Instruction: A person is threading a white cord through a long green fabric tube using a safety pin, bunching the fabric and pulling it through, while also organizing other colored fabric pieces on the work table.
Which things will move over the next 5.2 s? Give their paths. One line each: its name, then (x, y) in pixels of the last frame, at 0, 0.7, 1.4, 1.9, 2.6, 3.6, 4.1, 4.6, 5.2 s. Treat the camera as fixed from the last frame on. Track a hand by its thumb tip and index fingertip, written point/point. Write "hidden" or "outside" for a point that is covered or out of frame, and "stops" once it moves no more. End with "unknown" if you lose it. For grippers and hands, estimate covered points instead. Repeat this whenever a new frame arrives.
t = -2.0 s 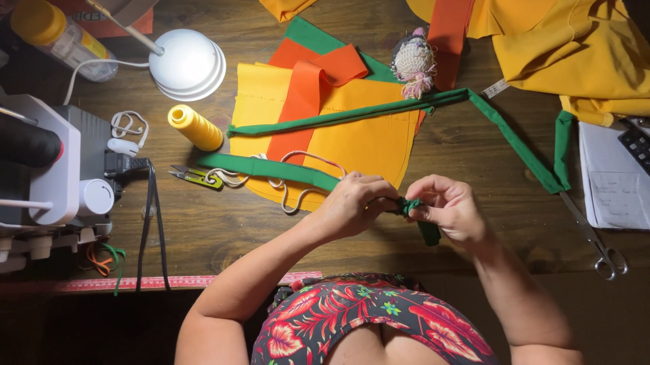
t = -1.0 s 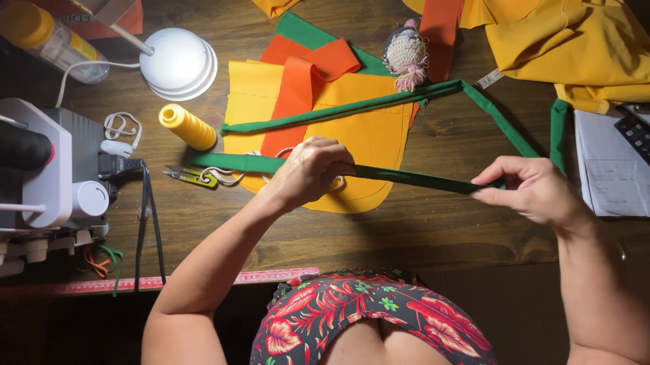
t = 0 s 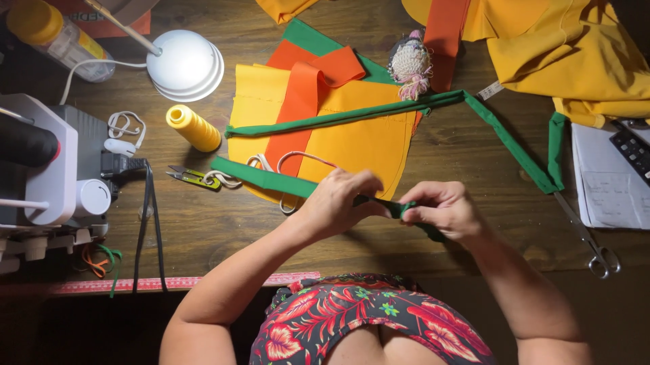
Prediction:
long green fabric tube: (396, 209) (401, 209) (382, 191) (397, 203) (399, 218) (399, 213) (408, 208) (398, 205) (382, 184)
left hand: (389, 213)/(380, 191) (382, 205)/(383, 205) (351, 185)/(347, 189) (387, 202)/(380, 203) (408, 238)/(406, 197) (387, 206)/(382, 206) (380, 204)/(377, 203) (379, 197)/(371, 198) (342, 169)/(327, 172)
right hand: (403, 217)/(400, 207) (418, 212)/(415, 200) (439, 208)/(433, 203) (417, 220)/(412, 188) (403, 226)/(403, 210) (402, 226)/(404, 209) (413, 218)/(410, 204) (388, 214)/(387, 196) (434, 198)/(428, 198)

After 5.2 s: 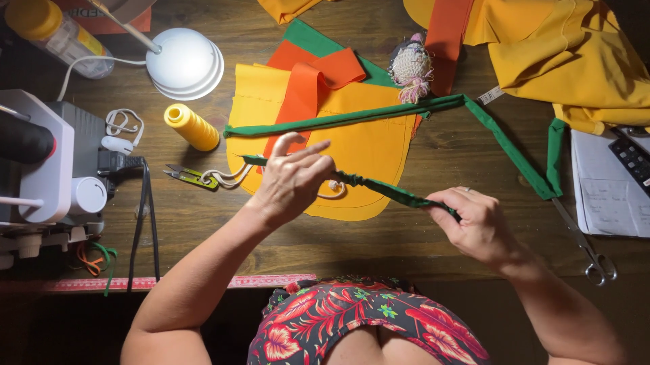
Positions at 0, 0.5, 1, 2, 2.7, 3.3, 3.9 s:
long green fabric tube: (381, 188) (394, 200) (395, 219) (402, 214) (405, 204) (403, 210) (380, 179)
left hand: (341, 172)/(326, 175) (374, 194)/(361, 192) (387, 220)/(381, 215) (390, 220)/(383, 193) (391, 195)/(382, 181) (399, 196)/(392, 185) (323, 132)/(327, 136)
right hand: (433, 203)/(426, 202) (406, 227)/(408, 182) (393, 220)/(388, 218) (404, 216)/(397, 207) (407, 208)/(404, 195) (403, 207)/(399, 192) (401, 198)/(398, 201)

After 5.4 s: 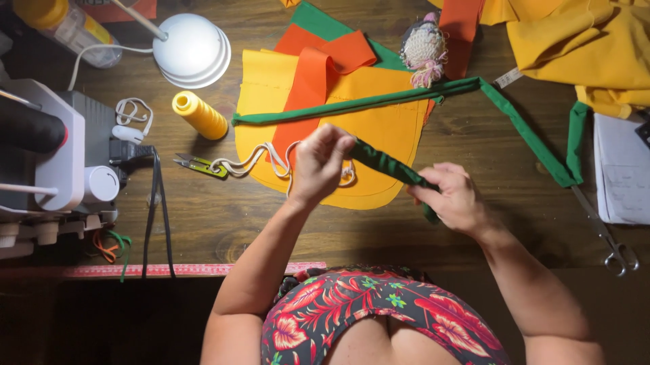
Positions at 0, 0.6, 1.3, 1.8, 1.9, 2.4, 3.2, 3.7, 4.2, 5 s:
long green fabric tube: (394, 168) (407, 173) (412, 175) (410, 169) (407, 177) (391, 236) (393, 155) (330, 199) (353, 202) (319, 207)
metal safety pin: hidden (374, 156) hidden hidden hidden hidden hidden hidden (166, 227) (157, 226)
left hand: (349, 136)/(351, 142) (361, 137)/(364, 145) (391, 176)/(384, 171) (326, 176)/(327, 186) (339, 190)/(333, 197) (334, 241)/(318, 247) (289, 238)/(296, 231) (158, 235)/(169, 237) (336, 200)/(332, 194) (304, 199)/(292, 207)
right hand: (410, 189)/(413, 195) (403, 174)/(402, 181) (412, 178)/(414, 180) (453, 194)/(444, 169) (423, 204)/(423, 155) (405, 244)/(418, 231) (347, 248)/(324, 200) (422, 172)/(397, 172) (391, 217)/(400, 202) (363, 209)/(369, 203)

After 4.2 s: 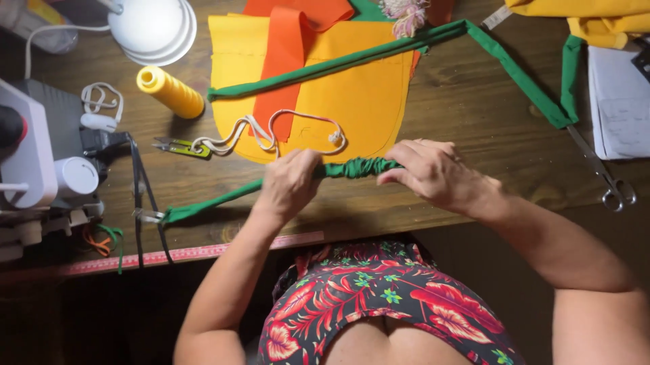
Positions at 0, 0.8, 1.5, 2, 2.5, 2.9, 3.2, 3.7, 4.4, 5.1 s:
long green fabric tube: (340, 169) (304, 178) (319, 161) (266, 157) (299, 146) (269, 146) (242, 147) (233, 144) (238, 153) (251, 158)
left hand: (324, 170)/(318, 164) (288, 171)/(277, 180) (217, 170)/(201, 181) (185, 148)/(165, 165) (166, 137)/(141, 154) (241, 165)/(215, 131) (407, 174)/(421, 139) (405, 153)/(402, 151) (448, 162)/(442, 152) (407, 168)/(390, 155)
right hand: (379, 179)/(387, 163) (350, 175)/(356, 168) (510, 132)/(498, 137) (392, 153)/(384, 162) (564, 159)/(542, 144) (500, 141)/(515, 129) (491, 135)/(504, 121) (499, 130)/(501, 112) (492, 155)/(501, 135) (497, 161)/(521, 148)

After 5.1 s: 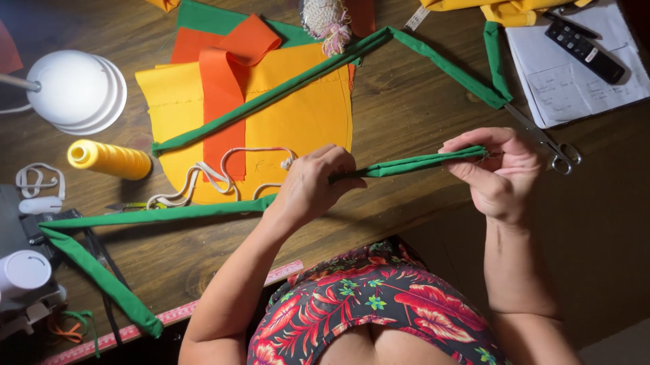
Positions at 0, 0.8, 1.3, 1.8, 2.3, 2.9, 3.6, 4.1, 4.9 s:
long green fabric tube: (208, 211) (204, 221) (215, 216) (201, 214) (207, 211) (215, 202) (229, 216) (374, 197) (434, 147)
left hand: (366, 182)/(348, 173) (416, 177)/(407, 180) (355, 188)/(334, 191) (382, 193)/(387, 160) (425, 186)/(415, 156) (434, 151)/(429, 148) (371, 190)/(356, 197) (252, 197)/(222, 204) (277, 197)/(268, 191)
right hand: (446, 158)/(464, 143) (436, 158)/(446, 143) (446, 134)/(459, 127) (433, 143)/(444, 131) (432, 141)/(441, 131) (452, 126)/(445, 116) (473, 126)/(468, 131) (529, 184)/(527, 190) (356, 149)/(354, 147)

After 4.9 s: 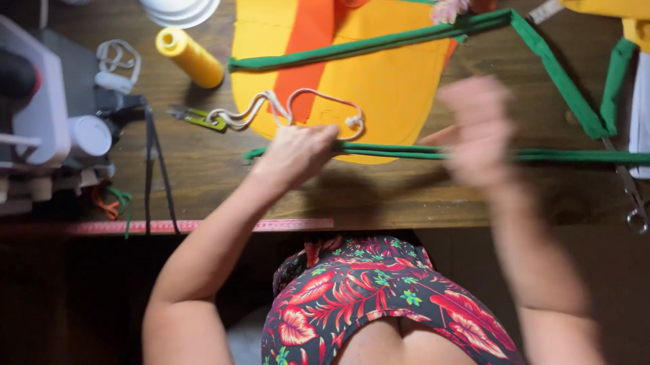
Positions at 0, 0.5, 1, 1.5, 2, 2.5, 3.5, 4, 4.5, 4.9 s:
long green fabric tube: (518, 155) (456, 150) (406, 163) (438, 157) (475, 157) (512, 156) (474, 160) (460, 156) (450, 160) (444, 173)
metal safety pin: hidden hidden (244, 157) (267, 145) (280, 118) (329, 98) hidden hidden hidden hidden
left hand: (331, 152)/(325, 143) (259, 162)/(252, 175) (229, 162)/(244, 169) (259, 143)/(263, 166) (300, 147)/(282, 117) (328, 125)/(328, 122) (286, 144)/(267, 123) (250, 171)/(235, 172) (243, 174)/(228, 161) (230, 170)/(235, 169)
right hand: (422, 133)/(421, 130) (367, 148)/(362, 128) (256, 157)/(246, 150) (270, 151)/(262, 145) (294, 113)/(287, 114) (322, 113)/(320, 102) (426, 20)/(426, 23) outside (341, 168)/(345, 161) (347, 183)/(344, 168)

